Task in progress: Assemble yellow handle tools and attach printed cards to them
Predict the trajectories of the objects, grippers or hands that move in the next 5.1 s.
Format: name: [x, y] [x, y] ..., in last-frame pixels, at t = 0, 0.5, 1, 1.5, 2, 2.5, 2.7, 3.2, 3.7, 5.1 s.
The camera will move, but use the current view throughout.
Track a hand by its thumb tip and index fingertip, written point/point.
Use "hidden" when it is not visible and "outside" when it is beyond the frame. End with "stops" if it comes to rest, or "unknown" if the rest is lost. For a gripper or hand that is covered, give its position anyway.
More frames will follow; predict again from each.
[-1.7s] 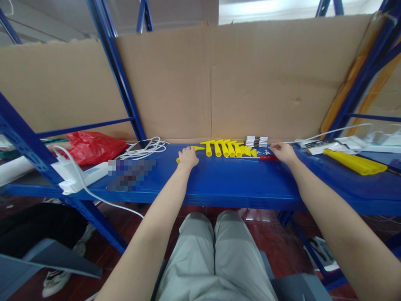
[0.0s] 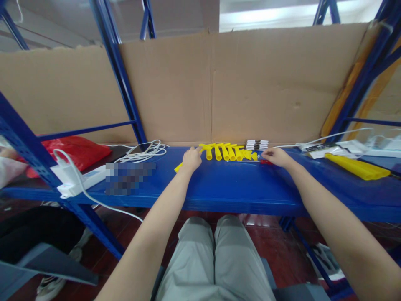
yellow scraper handle: [190, 159] [208, 164] [209, 165] [211, 167] stops
red-handled screwdriver: [259, 161] [264, 162] [278, 162] stops
metal scraper blade: hidden hidden [275, 155] [275, 155] [275, 155] [275, 155] [275, 155] [268, 149] [240, 158] [232, 157]
left hand: [198, 153]/[200, 148] [217, 162]/[219, 158] [221, 165]/[221, 160] [225, 167]/[224, 163] [225, 168]/[223, 167] [225, 168]/[223, 167] [225, 168]/[223, 167] [225, 169]/[224, 166] [225, 167]/[224, 162] [224, 166]/[223, 162]
right hand: [264, 155]/[262, 155] [266, 161]/[265, 161] [282, 161]/[278, 161] [272, 152]/[281, 155] [271, 151]/[282, 153] [271, 151]/[281, 154] [277, 152]/[285, 153] [273, 150]/[271, 154] [246, 157]/[249, 161] [237, 152]/[238, 150]

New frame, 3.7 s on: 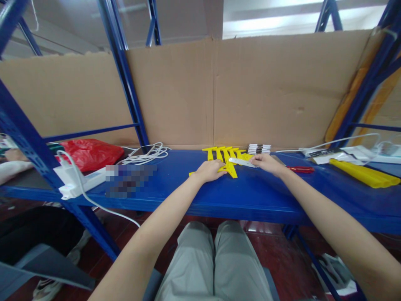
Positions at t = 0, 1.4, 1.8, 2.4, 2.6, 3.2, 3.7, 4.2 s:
metal scraper blade: [242, 162] [234, 161] [234, 161] [236, 160] [237, 159] [238, 168] stops
right hand: [248, 161]/[251, 165] [239, 156]/[240, 154] [239, 154]/[240, 150] [240, 152]/[241, 149] [241, 150]/[243, 149] [233, 158]/[235, 155] stops

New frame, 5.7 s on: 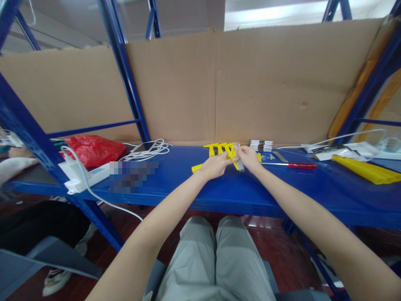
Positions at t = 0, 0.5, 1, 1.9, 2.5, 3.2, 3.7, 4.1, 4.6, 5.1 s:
metal scraper blade: [239, 158] [231, 151] [233, 157] [238, 159] [237, 158] [233, 156] [233, 158] [234, 159] [236, 161] [238, 160]
left hand: [225, 162]/[238, 158] [219, 159]/[230, 152] [223, 162]/[231, 157] [226, 164]/[236, 159] [223, 163]/[235, 157] [220, 162]/[231, 156] [220, 163]/[231, 158] [221, 164]/[232, 158] [223, 165]/[235, 161] [225, 164]/[237, 158]
right hand: [233, 145]/[238, 155] [229, 157]/[231, 162] [230, 165]/[233, 169] [232, 151]/[238, 155] [231, 149]/[237, 156] [232, 163]/[236, 165] [231, 165]/[236, 167] [233, 156]/[235, 160] [233, 154]/[236, 158] [233, 153]/[237, 156]

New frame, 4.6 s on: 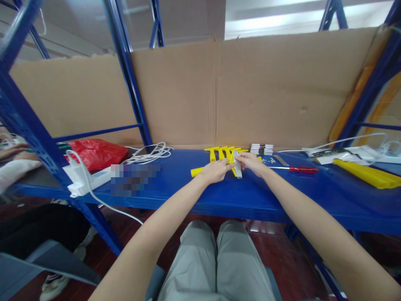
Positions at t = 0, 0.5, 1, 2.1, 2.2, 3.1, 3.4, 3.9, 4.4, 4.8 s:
yellow plastic clamp plate: hidden hidden hidden hidden hidden [255, 159] [257, 159] [257, 158] [257, 157] [260, 152]
right hand: [234, 157]/[237, 161] [234, 156]/[237, 160] [232, 161]/[233, 161] [234, 167]/[238, 169] [233, 169]/[238, 171] [258, 161]/[258, 162] [258, 162]/[263, 162] [257, 162]/[263, 158] [260, 162]/[263, 160] [267, 150]/[265, 149]

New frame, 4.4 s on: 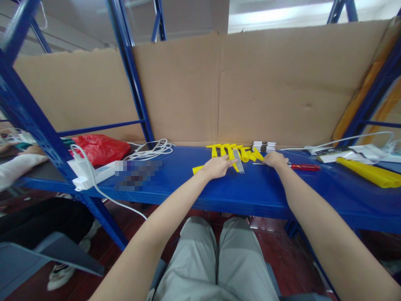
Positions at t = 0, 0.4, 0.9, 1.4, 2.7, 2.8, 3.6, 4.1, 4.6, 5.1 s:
metal scraper blade: [238, 161] [238, 161] [238, 161] [238, 162] [239, 162] [239, 162] [238, 163] [239, 164] [241, 170] hidden
yellow plastic clamp plate: [258, 155] [262, 150] [260, 139] [257, 140] [247, 153] [247, 153] [244, 153] [241, 154] [239, 158] [237, 163]
right hand: [261, 160]/[265, 157] [269, 148]/[267, 147] [263, 140]/[264, 138] [262, 141]/[262, 142] [248, 154]/[249, 154] [248, 154]/[249, 153] [245, 153]/[243, 150] [243, 155]/[241, 149] [239, 158]/[238, 151] [236, 162]/[236, 154]

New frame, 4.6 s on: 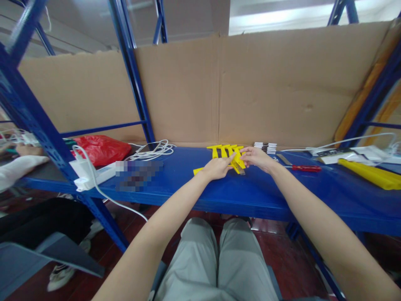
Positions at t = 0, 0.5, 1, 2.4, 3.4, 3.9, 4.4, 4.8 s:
yellow plastic clamp plate: [239, 159] [238, 164] [237, 163] [236, 162] [236, 163] [239, 166] stops
right hand: [240, 159]/[239, 152] [237, 163]/[237, 155] [237, 163]/[241, 163] [242, 169]/[239, 164] [241, 171]/[238, 166] [238, 167]/[239, 164] stops

